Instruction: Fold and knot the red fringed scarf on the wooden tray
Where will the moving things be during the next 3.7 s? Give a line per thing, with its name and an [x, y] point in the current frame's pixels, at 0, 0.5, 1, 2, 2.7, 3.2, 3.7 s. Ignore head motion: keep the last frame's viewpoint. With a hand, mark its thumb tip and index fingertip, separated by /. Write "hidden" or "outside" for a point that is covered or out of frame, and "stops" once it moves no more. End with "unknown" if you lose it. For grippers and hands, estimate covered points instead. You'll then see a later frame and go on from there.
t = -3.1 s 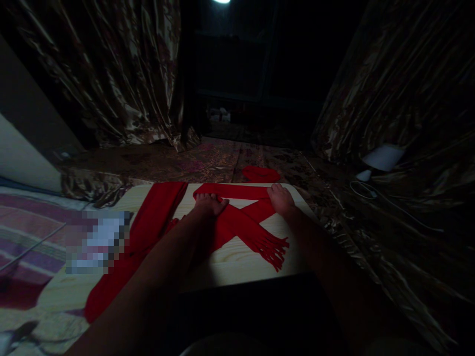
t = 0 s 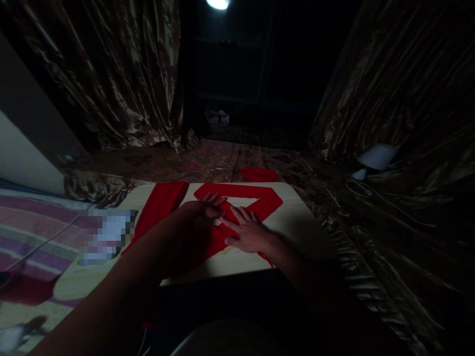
red fringed scarf: [236, 210] [231, 212] [225, 216] [226, 217] [238, 217] [239, 216] [242, 218]

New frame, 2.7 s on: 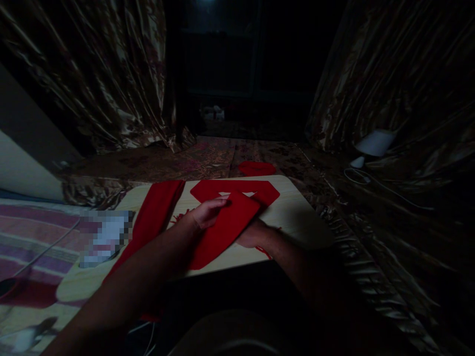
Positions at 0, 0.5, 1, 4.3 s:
red fringed scarf: [234, 213] [235, 212] [238, 213] [252, 212]
left hand: [229, 204]/[239, 200] [230, 198]/[241, 202] [229, 191]/[245, 206] [246, 240]/[250, 223]
right hand: [226, 232]/[216, 214] [236, 242]/[238, 242] [197, 284]/[196, 252] [288, 196]/[287, 195]

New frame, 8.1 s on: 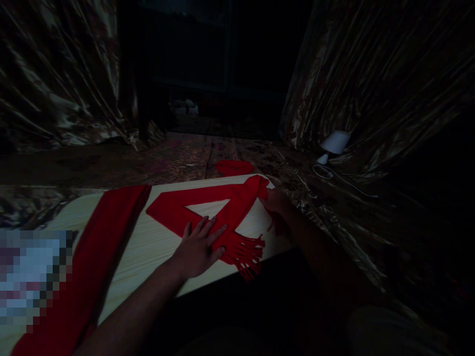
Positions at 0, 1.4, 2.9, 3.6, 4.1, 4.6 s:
red fringed scarf: [230, 216] [225, 214] [226, 210] [223, 204] [216, 209] [219, 210]
right hand: [261, 199]/[266, 193] [275, 199]/[276, 201] unknown

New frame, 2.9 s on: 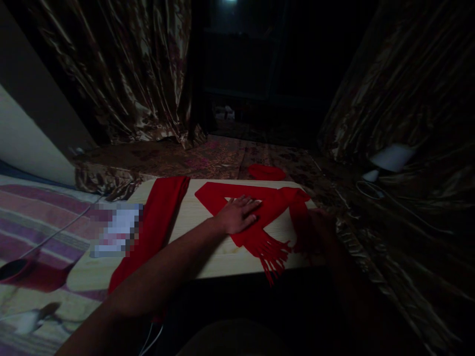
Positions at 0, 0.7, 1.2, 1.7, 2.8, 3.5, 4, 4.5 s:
red fringed scarf: [261, 211] [257, 205] [251, 209] stops
left hand: [255, 217]/[257, 202] [247, 215]/[247, 203] [232, 222]/[232, 207] stops

